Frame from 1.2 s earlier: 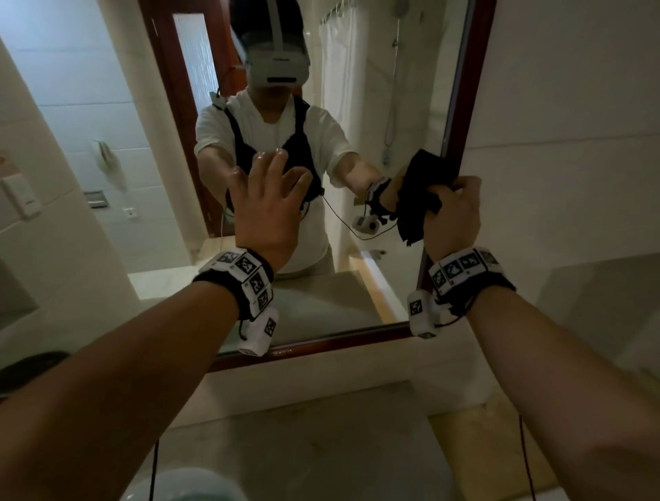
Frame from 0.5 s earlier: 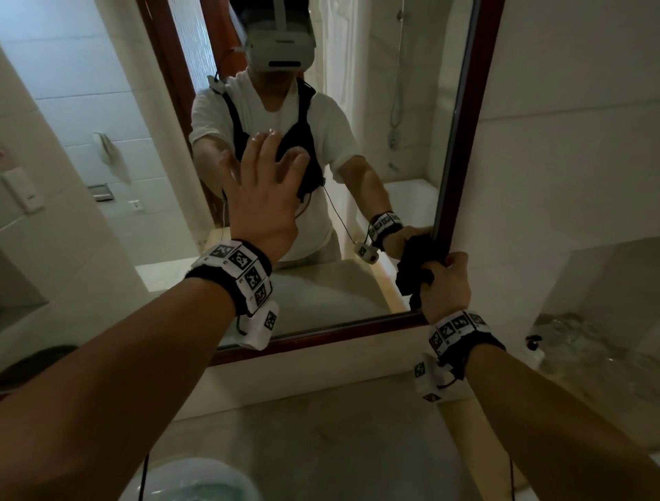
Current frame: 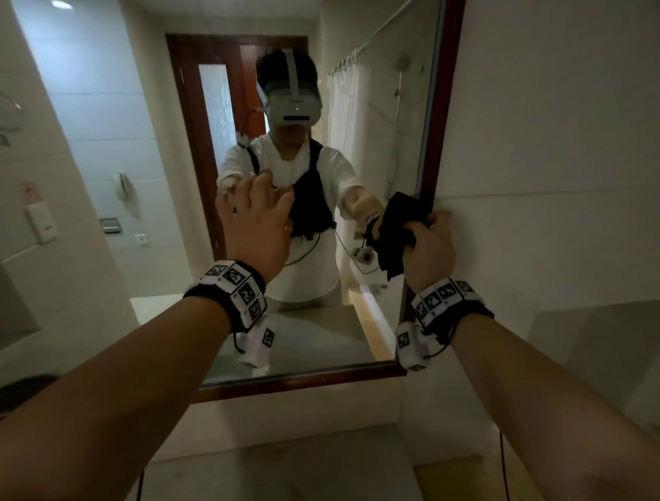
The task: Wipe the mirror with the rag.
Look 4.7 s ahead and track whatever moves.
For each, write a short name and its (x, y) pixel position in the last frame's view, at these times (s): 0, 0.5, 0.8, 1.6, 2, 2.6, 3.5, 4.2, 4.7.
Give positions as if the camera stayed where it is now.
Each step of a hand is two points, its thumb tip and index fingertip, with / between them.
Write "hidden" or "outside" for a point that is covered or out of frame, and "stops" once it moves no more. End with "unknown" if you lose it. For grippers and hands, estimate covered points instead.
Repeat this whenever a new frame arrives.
black rag: (402, 230) (411, 124) (402, 192) (421, 42) (416, 73) (423, 8) outside (418, 69) (404, 189)
left hand: (284, 227)/(286, 193) (283, 205)/(287, 152) (283, 205)/(288, 146) (273, 128)/(274, 65) (296, 73)/(285, 41) (294, 73)/(287, 17) (292, 74)/outside (296, 155)/(310, 92) (302, 179)/(314, 107)
right hand: (408, 239)/(408, 230) (417, 149)/(413, 131) (409, 210)/(410, 202) (442, 58)/(431, 53) (435, 93)/(427, 85) (445, 16)/(436, 13) outside (434, 97)/(426, 81) (418, 203)/(415, 195)

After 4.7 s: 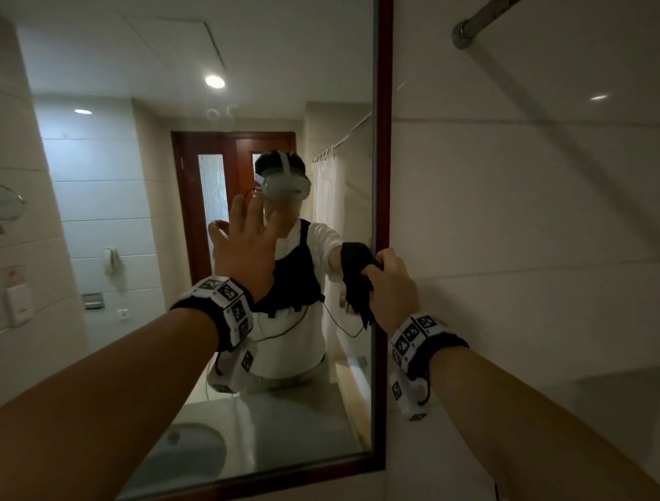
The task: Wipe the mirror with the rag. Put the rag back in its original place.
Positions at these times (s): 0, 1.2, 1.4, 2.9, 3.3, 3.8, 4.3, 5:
black rag: (360, 277) (159, 492) outside outside outside outside outside outside
left hand: (264, 272)/(274, 213) (148, 425)/(167, 424) outside outside outside outside outside outside
right hand: (373, 289)/(370, 283) (171, 458)/(184, 421) outside outside outside outside outside outside

